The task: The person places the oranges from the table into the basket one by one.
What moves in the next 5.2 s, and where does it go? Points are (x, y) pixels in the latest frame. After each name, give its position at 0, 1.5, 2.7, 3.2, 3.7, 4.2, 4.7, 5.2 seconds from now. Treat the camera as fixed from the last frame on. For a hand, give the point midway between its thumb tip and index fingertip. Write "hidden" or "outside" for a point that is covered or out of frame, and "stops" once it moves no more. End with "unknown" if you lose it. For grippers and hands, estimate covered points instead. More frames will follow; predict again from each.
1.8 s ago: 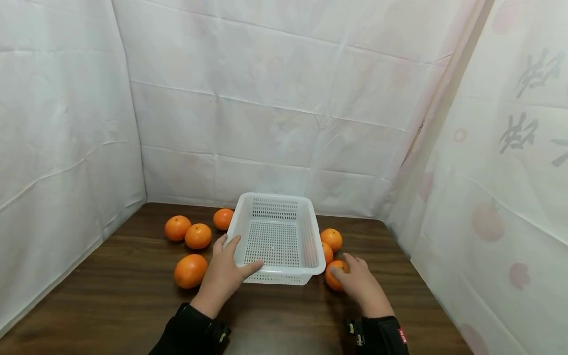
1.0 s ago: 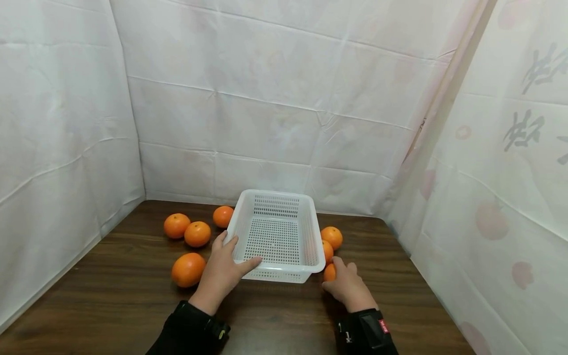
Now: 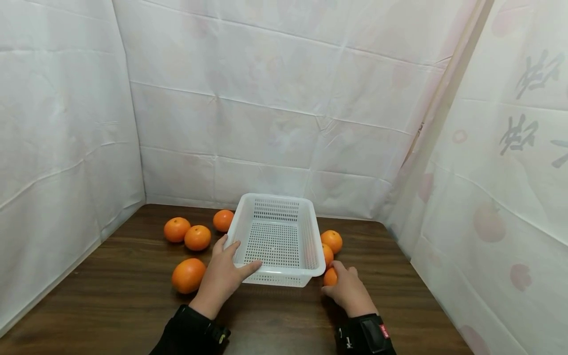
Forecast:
small orange: (335, 278) (342, 260) (328, 241) (316, 236) (308, 237) (301, 242) (298, 247) (293, 251)
right hand: (327, 279) (336, 258) (320, 238) (308, 235) (298, 238) (292, 242) (288, 248) (282, 251)

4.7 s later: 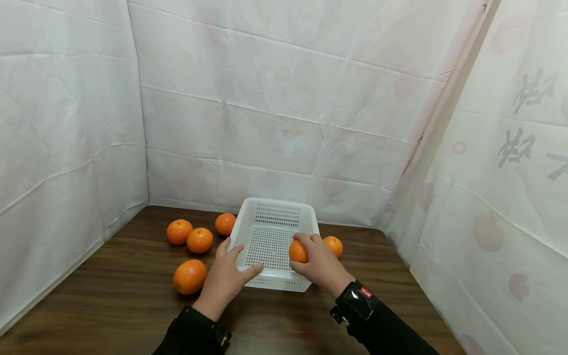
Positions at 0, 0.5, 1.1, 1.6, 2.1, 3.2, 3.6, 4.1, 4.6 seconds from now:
small orange: (300, 251) (295, 255) (291, 257) (290, 259) (289, 260) (288, 262) stops
right hand: (290, 252) (284, 255) (278, 257) (277, 258) (277, 260) (276, 265) stops

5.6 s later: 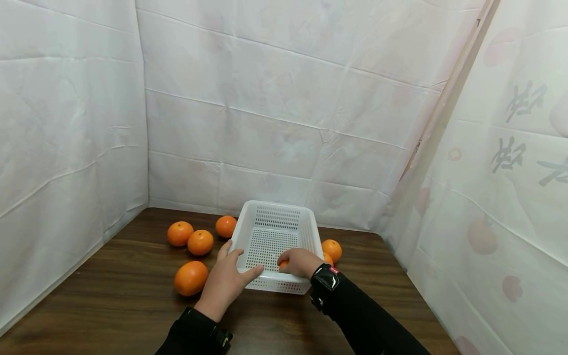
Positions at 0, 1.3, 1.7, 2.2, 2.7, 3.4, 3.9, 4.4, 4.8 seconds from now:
right hand: (277, 271) (276, 270) (276, 271) (278, 266) (297, 235) (344, 224) (334, 242) (311, 262) (310, 271)

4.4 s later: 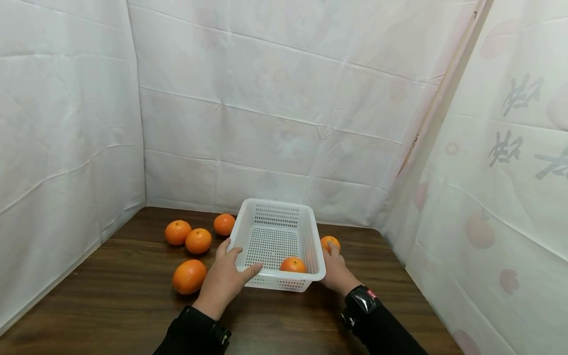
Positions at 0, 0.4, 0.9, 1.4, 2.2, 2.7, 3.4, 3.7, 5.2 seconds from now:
small orange: hidden hidden hidden (326, 266) (331, 266) (330, 249) (328, 239) (324, 234) (315, 228)
right hand: (310, 260) (309, 268) (314, 280) (316, 282) (324, 271) (326, 253) (319, 240) (315, 235) (306, 228)

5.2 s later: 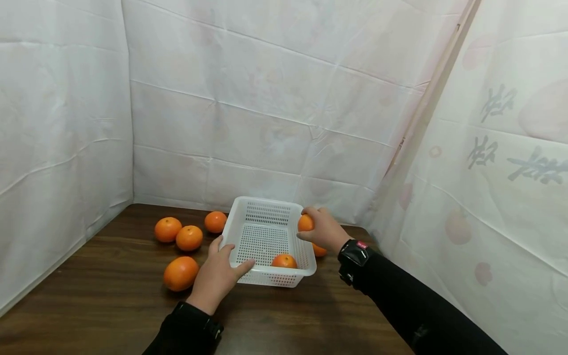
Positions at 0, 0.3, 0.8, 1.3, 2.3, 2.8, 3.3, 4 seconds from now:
small orange: (307, 225) (303, 224) (298, 226) (296, 229) (288, 232) (287, 237) stops
right hand: (298, 225) (294, 225) (290, 227) (287, 230) (278, 233) (276, 237) stops

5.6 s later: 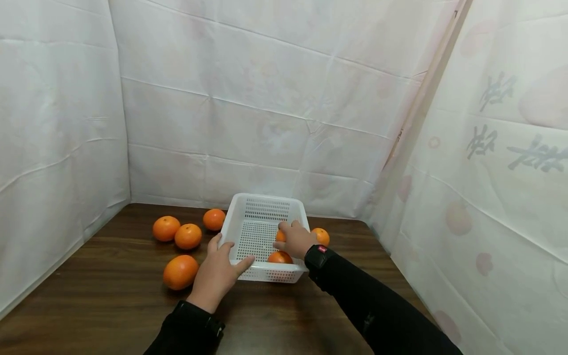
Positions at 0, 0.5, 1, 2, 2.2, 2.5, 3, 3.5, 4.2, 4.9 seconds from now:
small orange: (280, 261) (277, 260) (275, 260) (271, 260) (271, 260) (269, 260) (266, 260) (263, 259) stops
small orange: (284, 239) (284, 239) (284, 241) (283, 245) (282, 247) (283, 247) (282, 252) (282, 256) stops
right hand: (274, 237) (277, 238) (276, 239) (274, 244) (275, 245) (274, 245) stops

